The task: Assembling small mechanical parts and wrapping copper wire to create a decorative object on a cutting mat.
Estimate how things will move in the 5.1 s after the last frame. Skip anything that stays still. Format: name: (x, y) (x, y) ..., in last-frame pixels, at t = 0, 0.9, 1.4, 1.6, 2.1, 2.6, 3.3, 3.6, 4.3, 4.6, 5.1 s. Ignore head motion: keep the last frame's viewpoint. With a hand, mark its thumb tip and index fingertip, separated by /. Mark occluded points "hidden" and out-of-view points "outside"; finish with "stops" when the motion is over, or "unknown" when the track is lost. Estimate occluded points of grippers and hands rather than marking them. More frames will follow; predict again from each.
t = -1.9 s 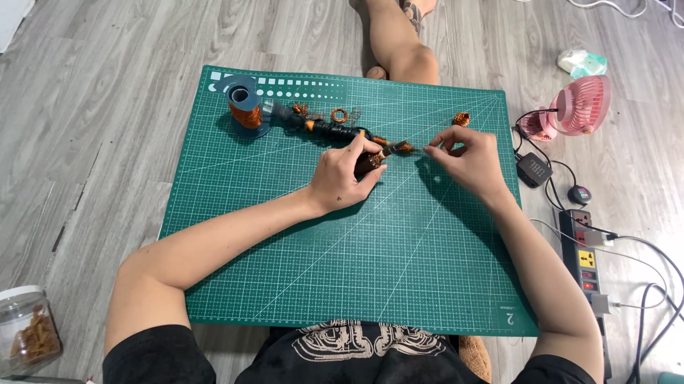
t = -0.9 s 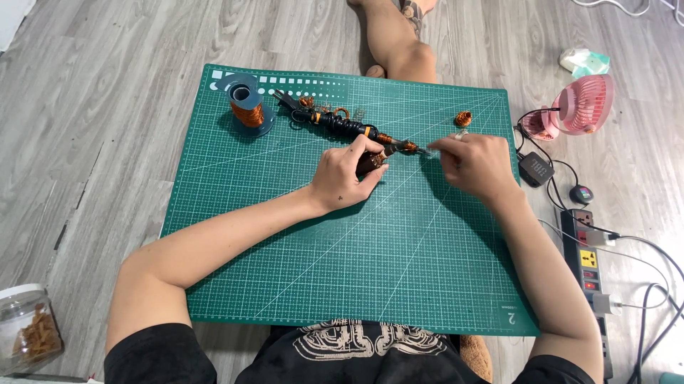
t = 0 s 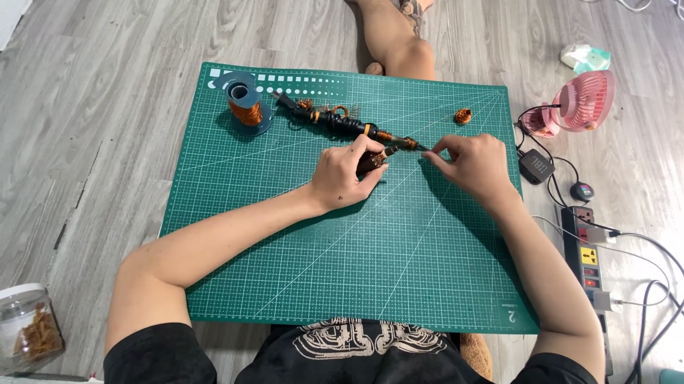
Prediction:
black and orange soldering iron wrapped with cord and copper wire: (348, 126) (349, 126) (349, 126) (349, 127) (350, 127) (353, 126) (355, 126) (355, 126) (343, 135) (339, 131) (331, 123)
brown-handled screwdriver tool: (375, 159) (374, 158) (374, 158) (375, 157) (375, 158) (375, 159) (377, 159) (378, 159) (379, 161) (375, 154) (364, 140)
left hand: (383, 162)/(381, 152) (383, 161)/(379, 149) (383, 161)/(380, 149) (383, 161)/(380, 149) (383, 161)/(381, 150) (386, 161)/(381, 150) (386, 162)/(382, 151) (386, 162)/(381, 152) (390, 163)/(383, 153) (386, 158)/(377, 147) (380, 144)/(367, 136)
right hand: (433, 151)/(441, 153) (476, 113)/(488, 111) (426, 152)/(427, 144) (435, 154)/(435, 149) (435, 151)/(435, 148) (441, 138)/(443, 130) (429, 146)/(429, 146) (427, 147)/(427, 134) (419, 163)/(421, 164) (429, 161)/(435, 164) (454, 145)/(457, 151)

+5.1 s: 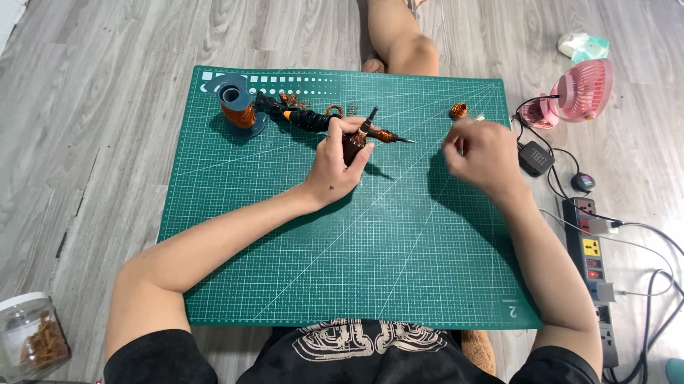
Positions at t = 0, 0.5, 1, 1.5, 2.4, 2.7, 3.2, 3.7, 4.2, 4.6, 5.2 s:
black and orange soldering iron wrapped with cord and copper wire: (323, 123) (319, 121) (325, 125) (336, 126) (334, 123) (329, 119) (333, 116) (331, 122) stops
brown-handled screwdriver tool: (357, 139) (355, 136) (363, 144) (371, 155) (366, 148) (359, 139) (360, 140) (385, 170) (378, 163) (378, 164) (389, 175)
left hand: (373, 142)/(360, 135) (368, 137)/(356, 131) (375, 147)/(362, 139) (382, 158)/(373, 147) (377, 152)/(369, 142) (371, 141)/(361, 134) (372, 143)/(365, 135) (394, 177)/(391, 161) (388, 171)/(384, 157) (387, 172)/(385, 159) (376, 182)/(390, 169)
right hand: (448, 141)/(451, 147) (479, 113)/(477, 112) (399, 170)/(388, 169) (406, 157)/(408, 148) (408, 155)/(411, 151) (421, 159)/(423, 154) (431, 164)/(435, 161) (410, 166)/(403, 149) (401, 176)/(395, 171) (405, 177)/(395, 173) (413, 164)/(409, 170)

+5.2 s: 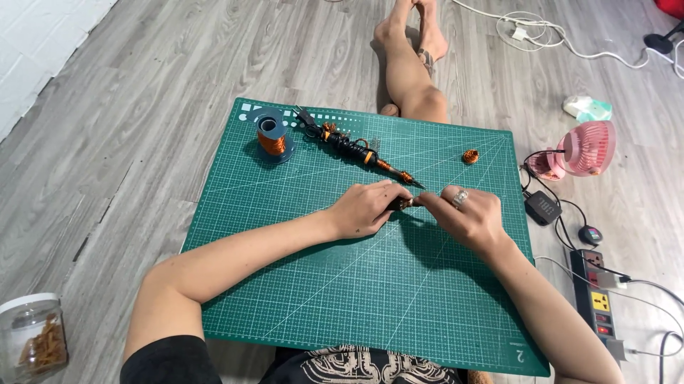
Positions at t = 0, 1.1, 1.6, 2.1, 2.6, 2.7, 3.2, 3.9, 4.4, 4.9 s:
brown-handled screwdriver tool: (404, 203) (406, 206) (402, 202) (407, 210) (393, 185) (396, 191) (405, 210) (399, 195) (405, 202) (396, 184)
left hand: (391, 208)/(405, 197) (401, 205)/(416, 199) (400, 203)/(409, 196) (403, 206)/(416, 204) (394, 194)/(404, 175) (396, 193)/(406, 180) (402, 210)/(416, 204) (397, 199)/(410, 187) (403, 201)/(418, 195) (398, 193)/(408, 176)
right hand: (428, 194)/(424, 199) (427, 188)/(425, 187) (425, 195)/(420, 202) (425, 188)/(425, 188) (416, 199)/(410, 195) (420, 195)/(414, 194) (423, 186)/(424, 187) (423, 191)/(419, 193) (426, 181)/(424, 181) (423, 187)/(418, 189)

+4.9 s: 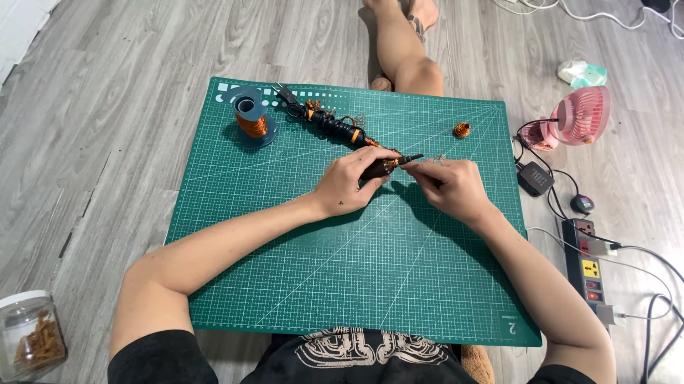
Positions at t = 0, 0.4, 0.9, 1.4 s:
brown-handled screwdriver tool: (386, 165) (388, 180) (376, 154) (389, 168)
left hand: (388, 175)/(398, 157) (393, 191)/(407, 172) (384, 166)/(389, 143) (389, 176)/(401, 157)
right hand: (414, 167)/(409, 170) (425, 159)/(417, 158) (446, 155)/(432, 158) (477, 142)/(454, 132)

